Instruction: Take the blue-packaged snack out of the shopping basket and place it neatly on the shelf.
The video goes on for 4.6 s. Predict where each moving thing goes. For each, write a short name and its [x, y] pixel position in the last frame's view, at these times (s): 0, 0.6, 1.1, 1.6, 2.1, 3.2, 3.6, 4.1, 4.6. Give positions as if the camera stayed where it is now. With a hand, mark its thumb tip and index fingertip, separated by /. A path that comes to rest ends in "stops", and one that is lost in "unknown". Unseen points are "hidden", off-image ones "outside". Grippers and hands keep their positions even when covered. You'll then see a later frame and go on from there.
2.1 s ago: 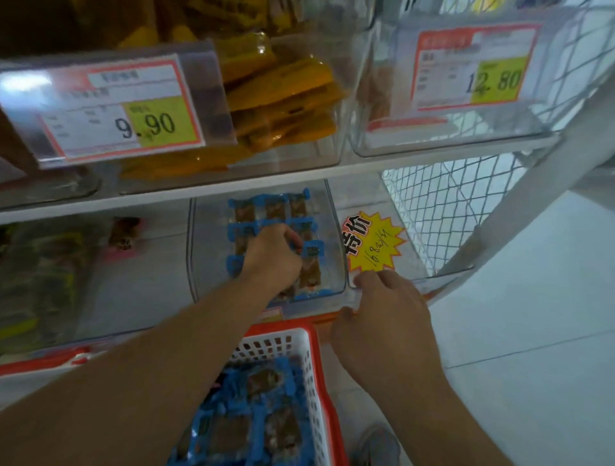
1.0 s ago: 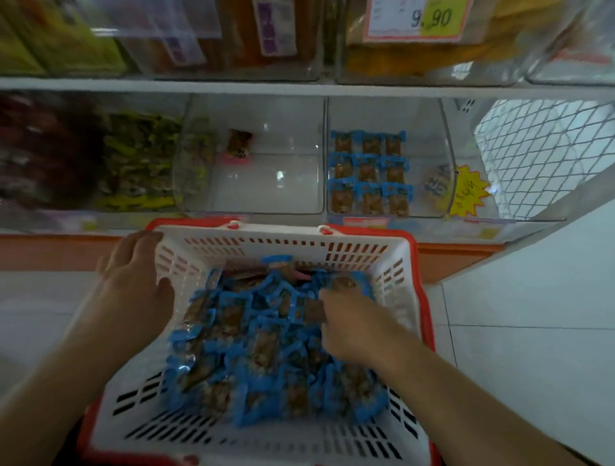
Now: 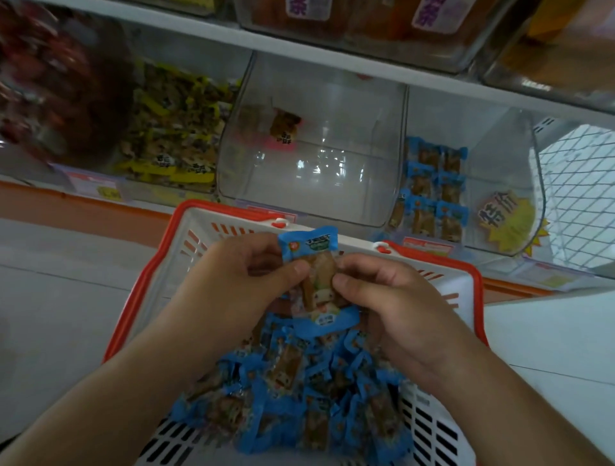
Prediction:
blue snack packet: [318, 283] [405, 248] [459, 177] [454, 161] [463, 155] [456, 160] stops
blue snack packet: hidden hidden hidden hidden hidden hidden [344, 308] [361, 294] [460, 212]
left hand: [303, 262]/[309, 257] [398, 232]/[407, 206] [465, 162]/[464, 155] [453, 155]/[455, 134] [461, 180]/[465, 162] [276, 326]/[287, 306] [339, 303]/[342, 287] [342, 281]/[354, 263] [363, 258]/[359, 202]
right hand: [335, 280]/[322, 273] [515, 241]/[527, 216] [503, 257]/[530, 234] [508, 253]/[539, 229] [502, 253]/[533, 231] [380, 361]/[386, 334] [314, 342]/[349, 297] [378, 301]/[382, 279] [482, 214]/[503, 188]

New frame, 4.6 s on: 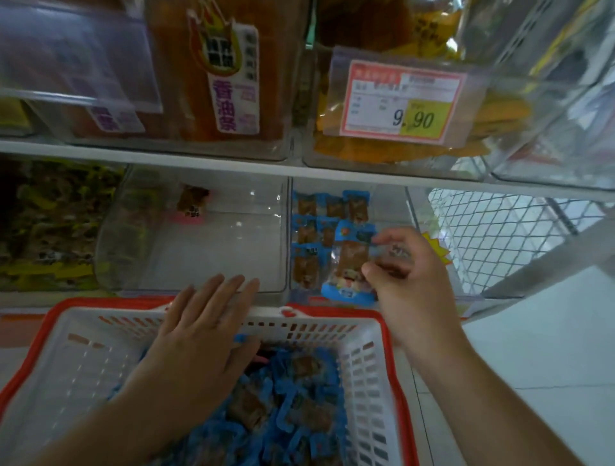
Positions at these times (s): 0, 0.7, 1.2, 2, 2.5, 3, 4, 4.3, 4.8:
blue snack packet: [351, 264] [314, 199] [322, 202] [334, 206] stops
blue snack packet: hidden hidden hidden [240, 392] [201, 402] [343, 259] [314, 211] [309, 203] [308, 206]
left hand: [258, 332]/[252, 271] [257, 349]/[251, 289] [224, 332]/[237, 278] [30, 448]/[16, 363] [176, 434]/[170, 378] [344, 264]/[328, 253] [331, 217]/[331, 204] [346, 231]/[337, 204] [348, 253]/[357, 231]
right hand: [365, 265]/[372, 240] [312, 202]/[308, 195] [324, 221]/[321, 212] [236, 395]/[244, 393] [212, 375]/[213, 373] [394, 314]/[412, 297] [398, 301]/[423, 271] [394, 303]/[419, 276] [413, 309]/[425, 296]

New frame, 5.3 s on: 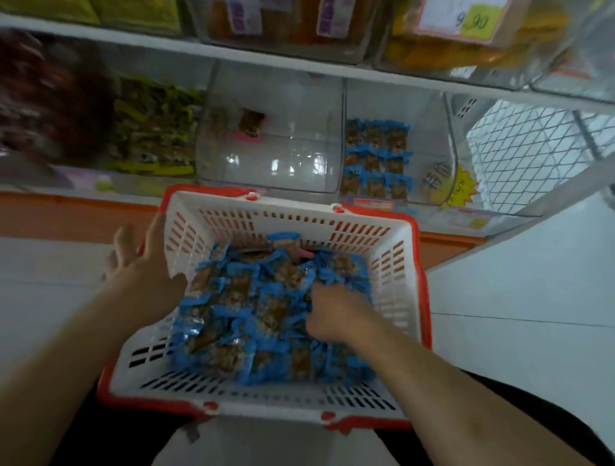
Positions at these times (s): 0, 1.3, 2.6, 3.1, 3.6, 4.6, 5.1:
blue snack packet: hidden [288, 247] [404, 164] stops
blue snack packet: hidden hidden hidden hidden [303, 272] [301, 220] [391, 160]
left hand: [180, 280]/[159, 215] [288, 249]/[274, 229] [409, 162]/[402, 157] [390, 176]/[397, 172] [188, 266]/[154, 208] [297, 228]/[294, 179] [395, 153]/[397, 121]
right hand: [309, 318]/[317, 303] [368, 201]/[382, 166] [422, 206]/[449, 185] [429, 214]/[448, 194] [268, 303]/[292, 264] [317, 223]/[314, 215] [429, 209]/[448, 202]

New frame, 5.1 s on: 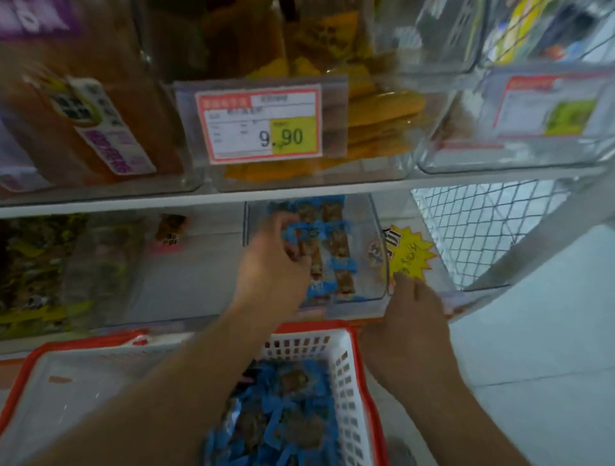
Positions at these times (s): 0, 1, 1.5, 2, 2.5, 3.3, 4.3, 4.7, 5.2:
blue snack packet: [310, 256] [312, 241] stops
blue snack packet: hidden hidden hidden [241, 387] [153, 396] [184, 381] [285, 240] [279, 241] [256, 253]
left hand: [309, 250]/[301, 215] [311, 259]/[319, 245] [19, 455]/outside [78, 400]/[84, 382] [120, 406]/[140, 370] [160, 379]/[163, 348] [224, 363]/[213, 309] [221, 371]/[209, 312] [120, 375]/[131, 329]
right hand: [357, 321]/[387, 298] [366, 313]/[382, 275] [275, 423]/[280, 354] [233, 400]/[243, 378] [195, 402]/[138, 369] [204, 365]/[211, 347] [289, 242]/[282, 225] [280, 254]/[281, 232] [263, 309]/[259, 299]

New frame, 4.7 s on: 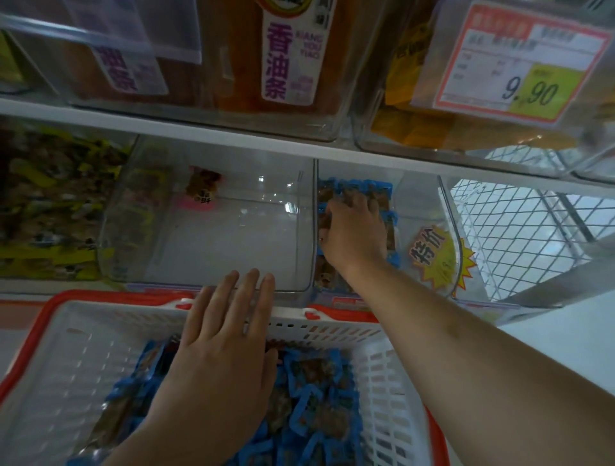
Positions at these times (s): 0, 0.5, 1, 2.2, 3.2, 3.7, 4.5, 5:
blue snack packet: hidden hidden [218, 388] [339, 285] [328, 268] stops
blue snack packet: hidden hidden hidden hidden hidden [237, 366] [228, 379] [305, 320]
left hand: [271, 352]/[259, 286] [185, 345]/[200, 293] [42, 458]/outside [260, 359]/[257, 296] [195, 344]/[201, 274] [5, 440]/[15, 380] [203, 364]/[217, 352] [272, 335]/[273, 295]
right hand: [326, 235]/[330, 212] [348, 294]/[347, 282] [194, 464]/[208, 392] [339, 294]/[357, 250] [335, 247]/[342, 251] [221, 401]/[240, 353] [202, 426]/[213, 390] [312, 343]/[320, 268]

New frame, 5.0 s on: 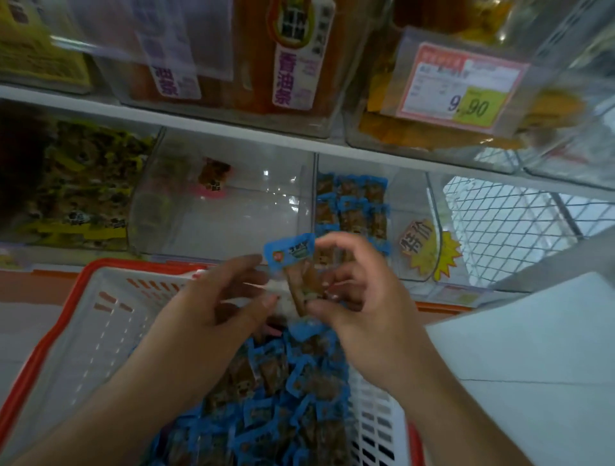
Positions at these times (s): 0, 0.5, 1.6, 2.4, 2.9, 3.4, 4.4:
blue snack packet: [301, 285] [351, 246] [352, 251] stops
blue snack packet: hidden hidden hidden [282, 326] [380, 248] [380, 252] [371, 254]
left hand: [274, 292]/[275, 263] [248, 320]/[226, 243] [113, 352]/[66, 315] [281, 355]/[271, 318] [385, 240]/[372, 240] [384, 248]/[369, 238] [91, 379]/[55, 319]
right hand: [307, 304]/[315, 241] [356, 253]/[358, 238] [235, 383]/[255, 339] [362, 281]/[366, 262] [426, 298]/[437, 277] [426, 293]/[442, 272] [205, 385]/[225, 352]

